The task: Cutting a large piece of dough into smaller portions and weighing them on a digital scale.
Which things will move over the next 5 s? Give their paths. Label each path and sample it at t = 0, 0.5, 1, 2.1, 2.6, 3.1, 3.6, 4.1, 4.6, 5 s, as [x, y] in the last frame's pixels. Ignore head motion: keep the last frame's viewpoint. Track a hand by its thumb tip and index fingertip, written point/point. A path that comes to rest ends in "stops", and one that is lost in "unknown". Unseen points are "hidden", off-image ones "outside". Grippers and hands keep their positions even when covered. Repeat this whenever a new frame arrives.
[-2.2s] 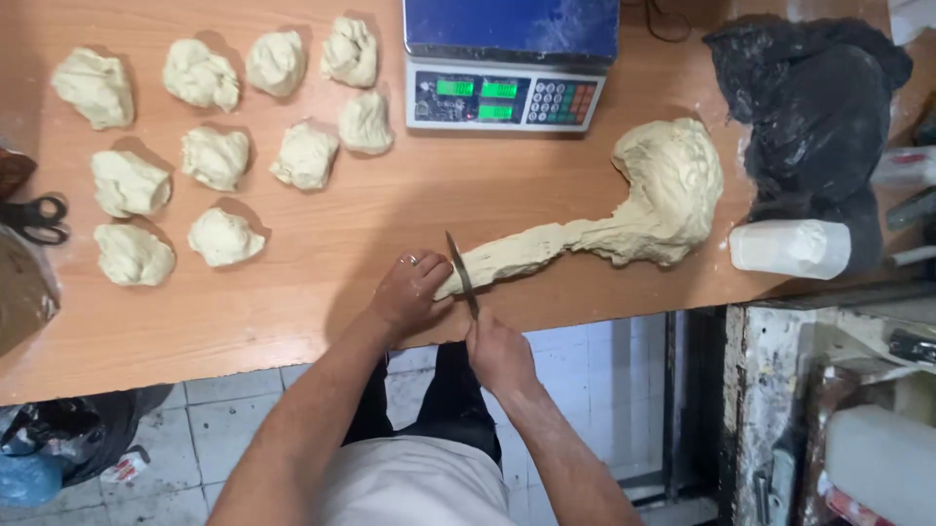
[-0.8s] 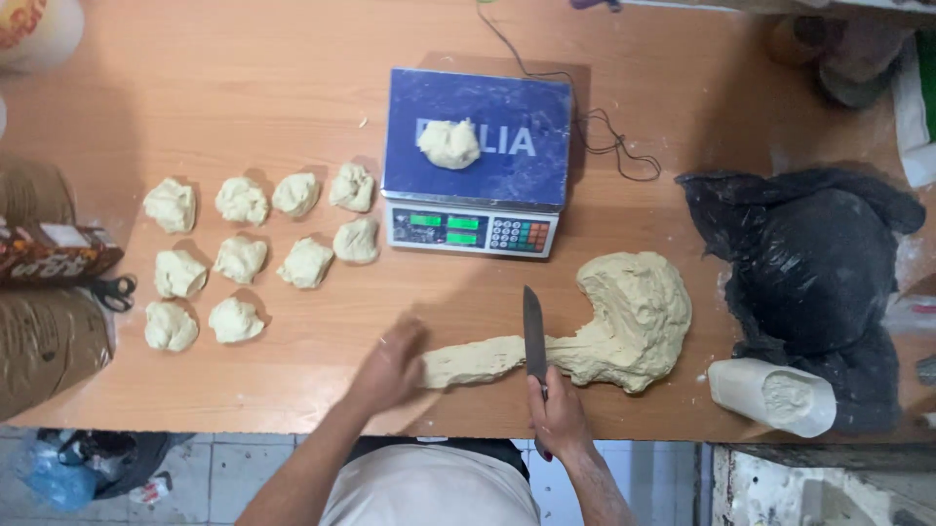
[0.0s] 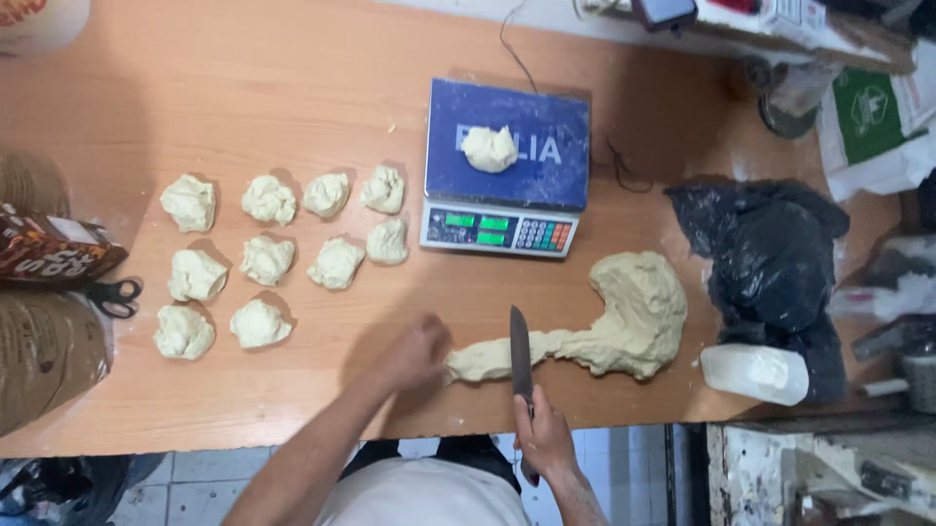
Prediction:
kitchen knife: [522, 368] [497, 179] [486, 179] [543, 269] [525, 302] [569, 373] [588, 448] [545, 389] [534, 390] [513, 402]
large dough mass: [635, 316] [635, 316] [635, 316] [635, 316] [635, 316] [635, 316] [652, 309] [653, 303] [656, 306] [667, 298]
small dough portion: [490, 148] [500, 150] [495, 147] [495, 147] [412, 252] [345, 309] stops
left hand: [443, 363]/[446, 341] [475, 160]/[474, 146] [462, 167]/[456, 150] [491, 251]/[479, 223] [383, 231]/[398, 217] [457, 366]/[449, 321] [513, 375]/[520, 350] [507, 390]/[500, 341] [495, 398]/[506, 368] [496, 392]/[506, 366]
right hand: [516, 398]/[520, 405] [505, 213]/[520, 212] [494, 218]/[502, 212] [537, 293]/[538, 295] [523, 329]/[526, 339] [559, 398]/[556, 404] [579, 470]/[573, 480] [546, 417]/[551, 424] [538, 425]/[545, 431] [518, 439]/[529, 436]

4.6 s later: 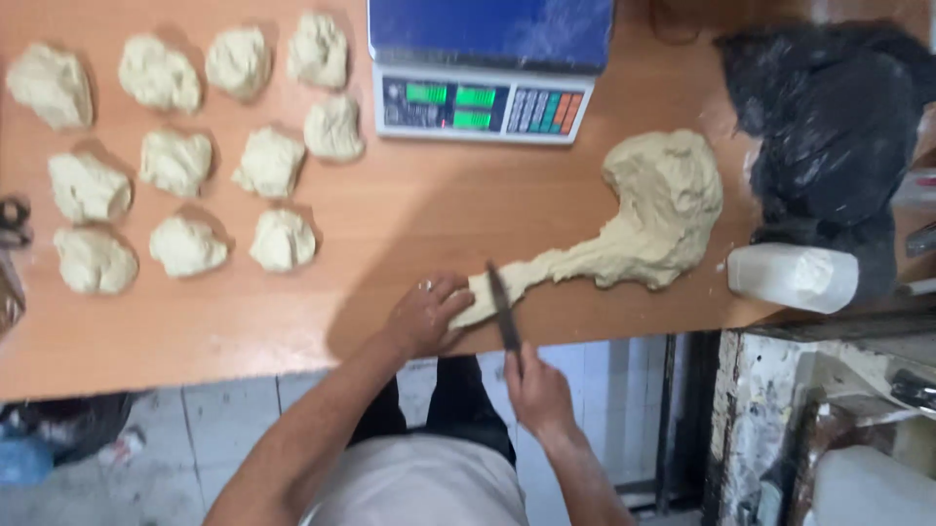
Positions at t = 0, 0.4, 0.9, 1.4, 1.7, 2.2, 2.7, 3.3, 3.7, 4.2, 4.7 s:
kitchen knife: [506, 319] [486, 330] [538, 335] [579, 299] [574, 266] [553, 267] [496, 70] [430, 31] [480, 57] [552, 294] [537, 284]
small dough portion: hidden hidden [446, 110] outside outside outside outside stops
left hand: [460, 331]/[470, 299] [460, 325]/[470, 297] [464, 131]/[420, 24] [425, 130]/[419, 119] [428, 289]/[428, 272] [433, 244]/[430, 194] outside [387, 27]/[374, 1] [409, 292]/[413, 284] [462, 294]/[457, 277] [449, 294]/[432, 270]
right hand: [509, 357]/[518, 362] [490, 369]/[503, 365] [534, 373]/[544, 371] [572, 326]/[576, 332] [569, 298]/[574, 298] [543, 303]/[550, 297] [500, 122]/[516, 125] [456, 72]/[470, 67] [489, 113]/[505, 113] [544, 323]/[548, 331] [533, 315]/[536, 323]

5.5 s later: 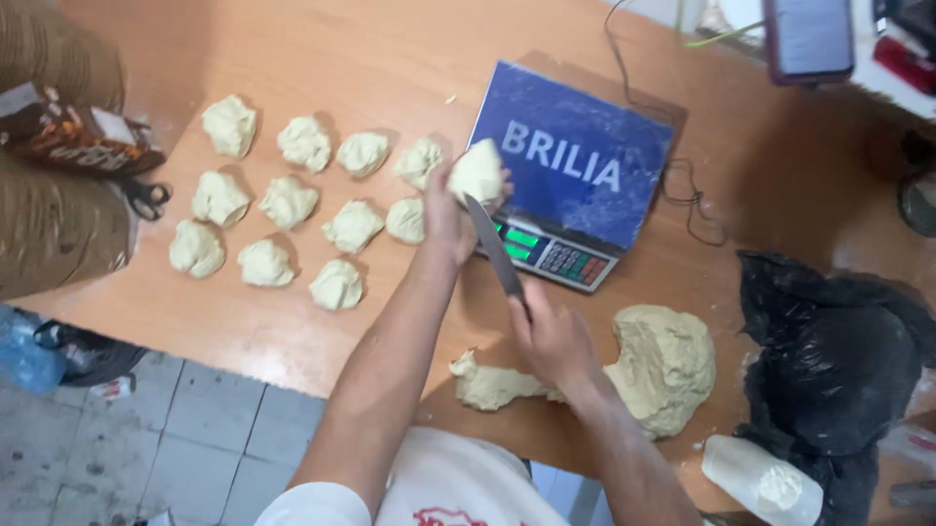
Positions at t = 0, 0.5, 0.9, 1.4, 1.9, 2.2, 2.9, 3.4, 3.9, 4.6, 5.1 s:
kitchen knife: [499, 256] [555, 421] [550, 442] [510, 434] [544, 431] [589, 473] [550, 439] [576, 366] [576, 245] [601, 220] [588, 418]
small dough portion: [477, 172] [420, 292] [408, 298] stops
small dough portion: hidden hidden hidden hidden [489, 332] [581, 151] [578, 179] [578, 179] [567, 163] [562, 179] [562, 179]
left hand: [455, 164]/[486, 152] [438, 312]/[409, 260] [518, 418]/[528, 389] [496, 443]/[509, 416] [502, 351]/[471, 281] [610, 181]/[606, 123] [468, 389]/[471, 380] [478, 263]/[473, 256] [537, 179]/[537, 168] [480, 233]/[476, 196] [528, 410]/[544, 386]
right hand: [513, 303]/[523, 297] [544, 448]/[547, 458] [539, 468]/[546, 482] [515, 484]/[524, 489] [532, 461]/[542, 470] [568, 499]/[574, 510] [530, 463]/[533, 475] [565, 397]/[574, 397] [572, 289]/[582, 290] [585, 269]/[599, 269] [574, 442]/[577, 433]

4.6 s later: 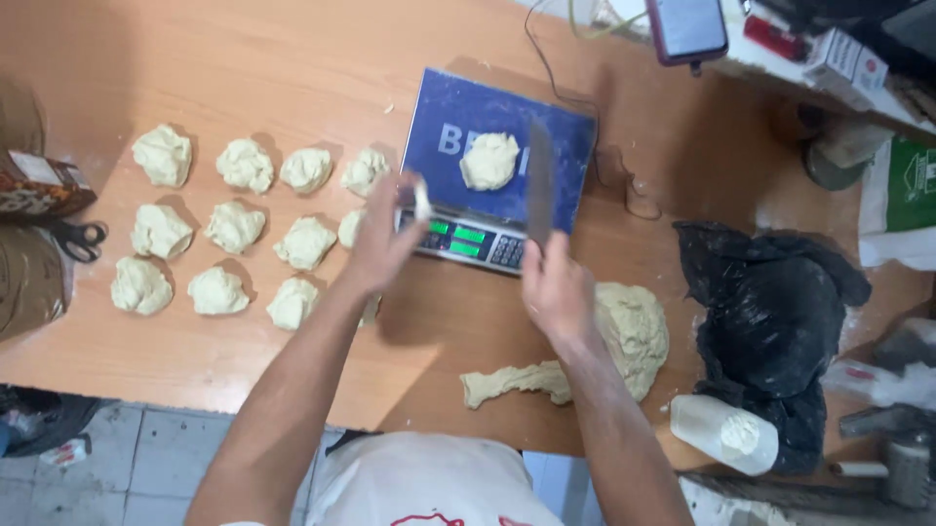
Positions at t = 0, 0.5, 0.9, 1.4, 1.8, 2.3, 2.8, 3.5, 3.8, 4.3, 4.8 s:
kitchen knife: [540, 197] [554, 387] [548, 366] [533, 191] [506, 192] [517, 304] [547, 373] [624, 407] [611, 420] [617, 425] [619, 432]
large dough mass: [629, 339] [629, 339] [629, 339] [629, 339] [629, 339] [629, 339] [629, 339] [646, 316] [643, 329] [642, 328] [657, 329]
small dough portion: [490, 161] [490, 161] [490, 161] [490, 161] [482, 144] [172, 304] [131, 311] [154, 338] stops
left hand: [427, 220]/[419, 185] [498, 389]/[512, 364] [491, 403]/[493, 386] [455, 152]/[440, 137] [456, 134]/[441, 124] [158, 305]/[152, 282] [221, 336]/[159, 314] [595, 379]/[601, 346] [555, 388]/[555, 350] [588, 388]/[602, 357] [566, 397]/[570, 353]
right hand: [530, 245]/[543, 244] [542, 411]/[545, 403] [540, 390]/[544, 396] [526, 209]/[530, 219] [502, 213]/[517, 216] [510, 329]/[516, 340] [537, 402]/[543, 396] [618, 435]/[621, 443] [610, 445]/[612, 451] [612, 449]/[614, 456] [615, 462]/[614, 469]

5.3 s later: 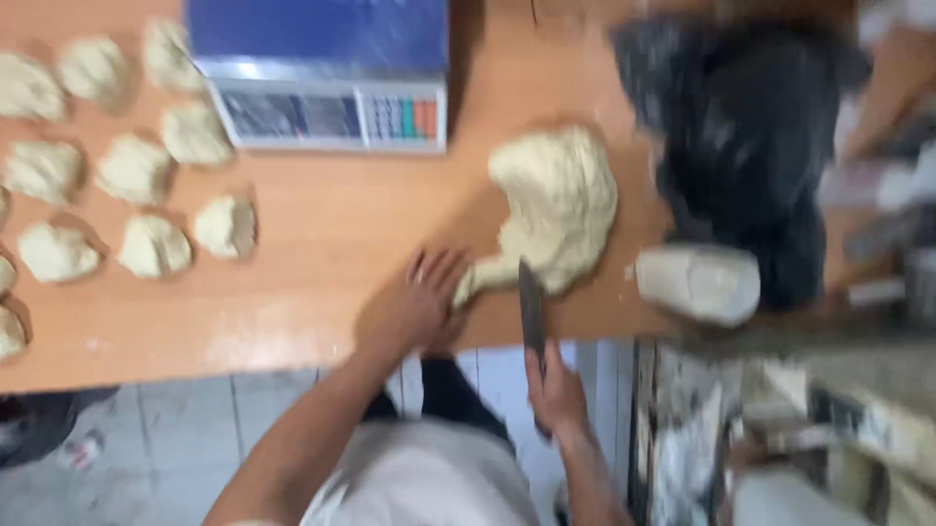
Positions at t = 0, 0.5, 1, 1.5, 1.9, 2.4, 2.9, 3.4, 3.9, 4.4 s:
kitchen knife: [532, 323] [487, 285] [510, 299] [539, 333] [552, 326] [542, 309] [371, 71] [392, 268] [555, 340] [635, 366]
large dough mass: [554, 207] [554, 201] [552, 209] [552, 209] [552, 209] [552, 209] [552, 209] [552, 209] [552, 209] [573, 215]
small dough portion: hidden hidden [373, 194] [340, 14] [340, 14] [340, 14] outside [110, 276] [91, 308] [91, 308]
left hand: [472, 301]/[467, 259] [469, 293]/[475, 268] [387, 207]/[325, 130] [371, 203]/[371, 181] [482, 294]/[486, 259] [458, 259]/[436, 218] outside [101, 270]/[38, 257] [429, 338]/[415, 289] [541, 292]/[549, 269]
right hand: [528, 342]/[537, 353] [498, 321]/[511, 324] [504, 332]/[518, 337] [524, 361]/[533, 371] [537, 355]/[547, 364] [531, 338]/[541, 348] [373, 109]/[391, 115] [386, 297]/[402, 303] [541, 365]/[545, 371] [629, 390]/[629, 399]

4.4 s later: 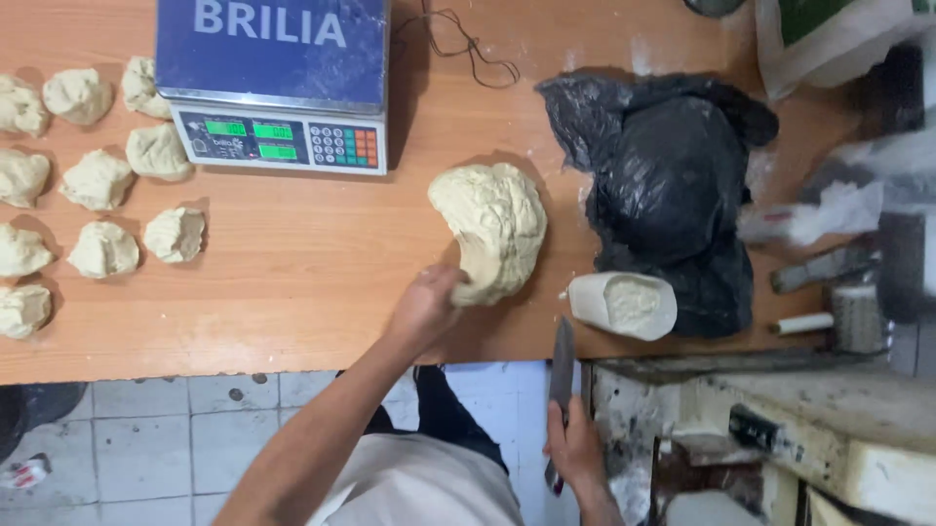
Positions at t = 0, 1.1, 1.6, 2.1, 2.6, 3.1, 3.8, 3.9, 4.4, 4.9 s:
kitchen knife: [560, 380] [475, 331] [493, 311] [501, 343] [426, 346] [431, 312] [276, 77] [283, 82] [324, 91] [517, 286]
small dough portion: hidden hidden [304, 175] [245, 24] [245, 24] [245, 24] [278, 46] [279, 39] [305, 50] [305, 50]
left hand: [457, 302]/[464, 279] [444, 317]/[443, 288] [324, 187]/[241, 137] outside [332, 339]/[327, 335] [308, 262]/[307, 257] [244, 82]/[240, 65] [241, 78]/[236, 63] [291, 212]/[273, 202] [446, 275]/[431, 240]
right hand: [552, 404]/[555, 413] [493, 374]/[503, 371] [489, 344]/[505, 349] [490, 364]/[499, 375] [418, 375]/[431, 383] [426, 338]/[441, 348] [308, 116]/[326, 105] [314, 122]/[329, 108] [345, 132]/[355, 121] [506, 322]/[517, 331]

